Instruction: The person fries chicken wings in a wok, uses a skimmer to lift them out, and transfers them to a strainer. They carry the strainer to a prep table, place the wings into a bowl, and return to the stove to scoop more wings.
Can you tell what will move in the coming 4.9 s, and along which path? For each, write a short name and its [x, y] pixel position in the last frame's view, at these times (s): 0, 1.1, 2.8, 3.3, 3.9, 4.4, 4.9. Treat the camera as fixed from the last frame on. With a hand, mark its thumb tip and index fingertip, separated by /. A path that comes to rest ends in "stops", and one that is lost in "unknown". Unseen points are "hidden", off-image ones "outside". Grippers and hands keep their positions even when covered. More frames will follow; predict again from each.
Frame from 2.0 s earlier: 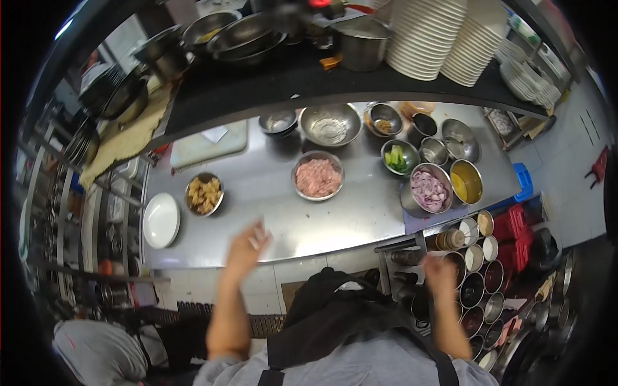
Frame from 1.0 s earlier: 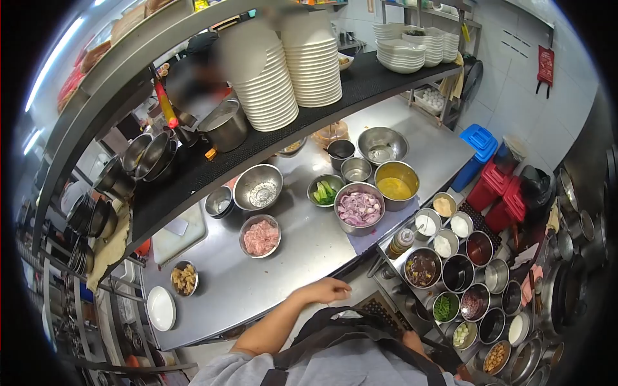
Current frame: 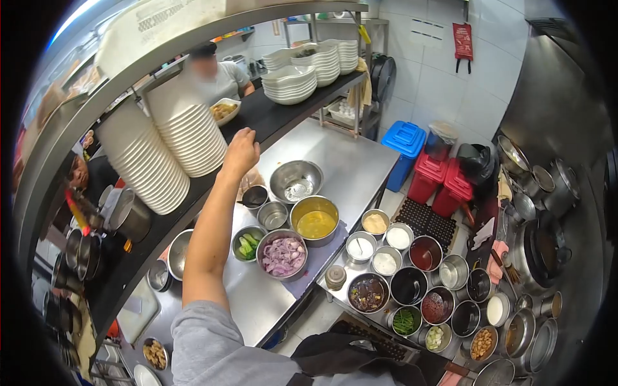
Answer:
right hand: [393, 373]/[396, 370] [372, 381]/[373, 381] [386, 372]/[388, 373] unknown

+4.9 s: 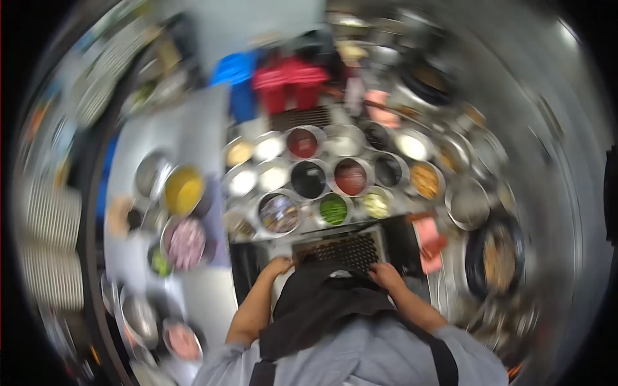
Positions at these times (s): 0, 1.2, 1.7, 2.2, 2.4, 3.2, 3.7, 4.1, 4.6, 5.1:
wire mesh skimmer with metal handle: [504, 265] [504, 265] [504, 265] [506, 260] [508, 261] [510, 261] [515, 252] [521, 268] [510, 271] [515, 255]
left hand: [292, 266]/[288, 264] [308, 274]/[310, 276] [348, 264]/[346, 265] [342, 256]/[344, 258] [343, 254]/[344, 256] unknown
right hand: [370, 273]/[371, 269] [366, 299]/[367, 298] [416, 304]/[415, 303] [484, 315]/[492, 308] [491, 313]/[497, 305] [487, 328]/[493, 321] [495, 301]/[500, 294] [501, 311]/[504, 306] [491, 328]/[497, 321] [499, 302]/[504, 295]

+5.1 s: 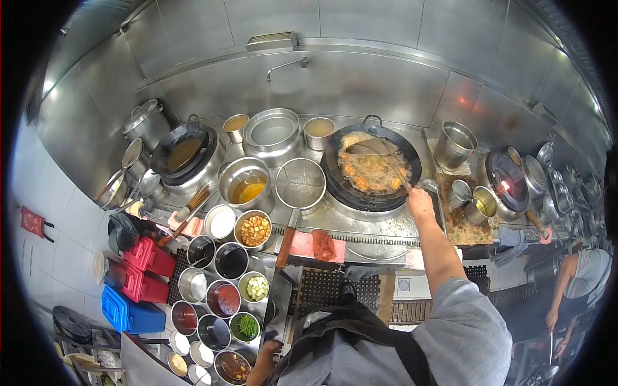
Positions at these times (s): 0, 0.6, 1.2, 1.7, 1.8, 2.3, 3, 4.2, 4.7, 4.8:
wire mesh skimmer with metal handle: [377, 151] [397, 150] [405, 165] [402, 156] [400, 152] [387, 153] [363, 160] [385, 153] [385, 156] [393, 151]
left hand: [282, 355]/[282, 349] [286, 339]/[286, 339] [285, 341]/[285, 343] [283, 337]/[283, 340] [284, 337]/[284, 340] [285, 337]/[285, 342] [284, 339]/[285, 341] [284, 344]/[285, 346] [293, 334]/[295, 339] [291, 336]/[292, 339]
right hand: [412, 196]/[409, 187] [436, 202]/[435, 197] [420, 229]/[417, 230] [432, 232]/[429, 227] [431, 232]/[427, 225] [423, 228]/[421, 218] [410, 233]/[405, 231] [412, 197]/[411, 189] [423, 209]/[422, 197] [423, 206]/[422, 194]

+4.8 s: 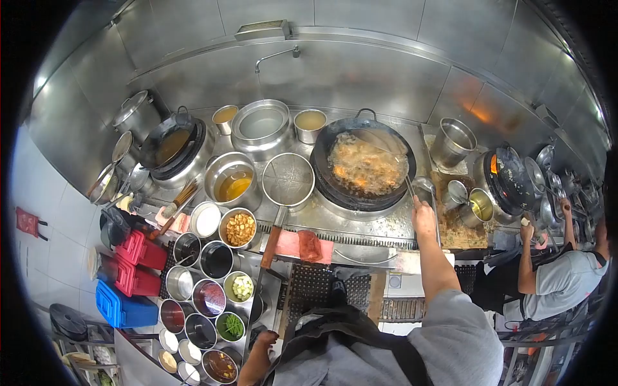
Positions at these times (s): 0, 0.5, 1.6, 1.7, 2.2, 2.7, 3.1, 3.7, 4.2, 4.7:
wire mesh skimmer with metal handle: [386, 148] [370, 161] stops
long steel ladle with wooden grip: [434, 205] [434, 205] [418, 222] [398, 219] [244, 136] [264, 119] [259, 92] [256, 125] [256, 94] [262, 111]
left hand: [278, 335]/[279, 337] [271, 353]/[273, 355] [433, 297]/[435, 289] [419, 287]/[420, 282] [253, 170]/[249, 173] [262, 115]/[260, 117] [264, 101]/[262, 100] [252, 116]/[249, 118] [259, 108]/[258, 108] [258, 97]/[256, 98]
right hand: [415, 210]/[415, 197] [419, 241]/[425, 236] [430, 301]/[421, 297] [418, 297]/[409, 294] [432, 313]/[433, 316] [403, 323]/[406, 325] [398, 324]/[399, 326] [396, 336]/[397, 337] [390, 337]/[389, 339] [411, 316]/[410, 319]

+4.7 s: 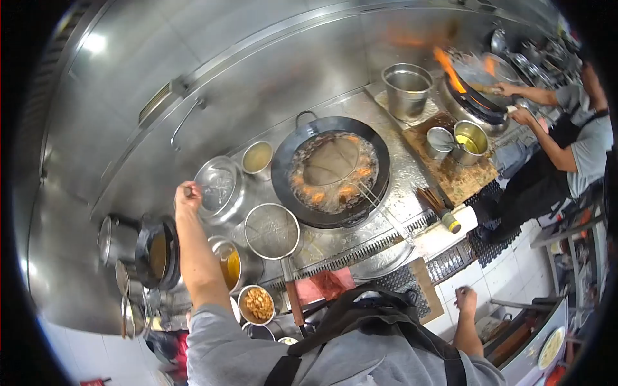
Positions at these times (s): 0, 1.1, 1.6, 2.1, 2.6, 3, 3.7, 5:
long steel ladle with wooden grip: [206, 184] [192, 192] [218, 243] [297, 306] [317, 317] [321, 303] [323, 282] [421, 218]
bamboo wok brush with yellow band: [439, 209] [439, 209] [438, 206] [451, 214] [470, 234] [457, 207] [415, 185] [429, 222]
left hand: [190, 182]/[189, 184] [197, 202]/[197, 205] [231, 289]/[230, 289] [320, 348]/[313, 340] [334, 347]/[330, 342] [338, 344]/[330, 335] [344, 336]/[334, 328] [423, 272]/[412, 256]
right hand: [458, 289]/[459, 291] [469, 251]/[470, 249] [448, 222]/[450, 206] [464, 232]/[464, 222] [484, 257]/[484, 243] [470, 225]/[470, 212] [429, 193]/[425, 188] [438, 233]/[439, 228]

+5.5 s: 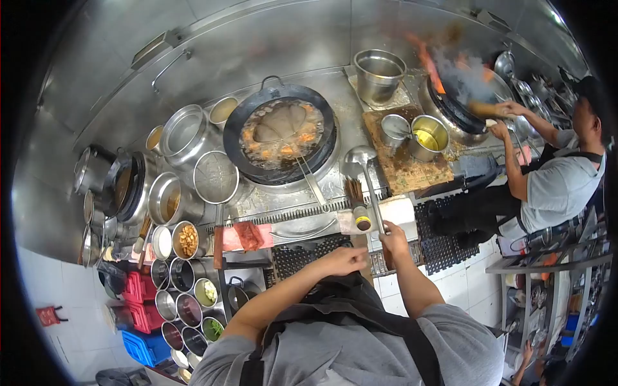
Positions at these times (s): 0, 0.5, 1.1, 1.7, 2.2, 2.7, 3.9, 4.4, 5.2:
wire mesh skimmer with metal handle: [283, 128] [283, 128] [283, 128] [283, 128] [283, 128] [283, 128] [309, 105] [302, 118] [273, 113]
long steel ladle with wooden grip: [372, 193] hidden hidden hidden hidden hidden [206, 254] stops
left hand: [363, 266]/[363, 251] [265, 321]/[269, 325] [346, 354]/[347, 351] outside outside [302, 372]/[293, 369] [264, 309]/[261, 304] [279, 344]/[282, 341] [301, 287]/[301, 286]
right hand: [380, 234]/[384, 222] [314, 272]/[316, 269] [242, 287]/[241, 283] [269, 345]/[266, 341] [275, 348]/[272, 344] [279, 312]/[280, 307] [336, 162]/[335, 156] [337, 181]/[337, 169] [333, 141]/[321, 131]

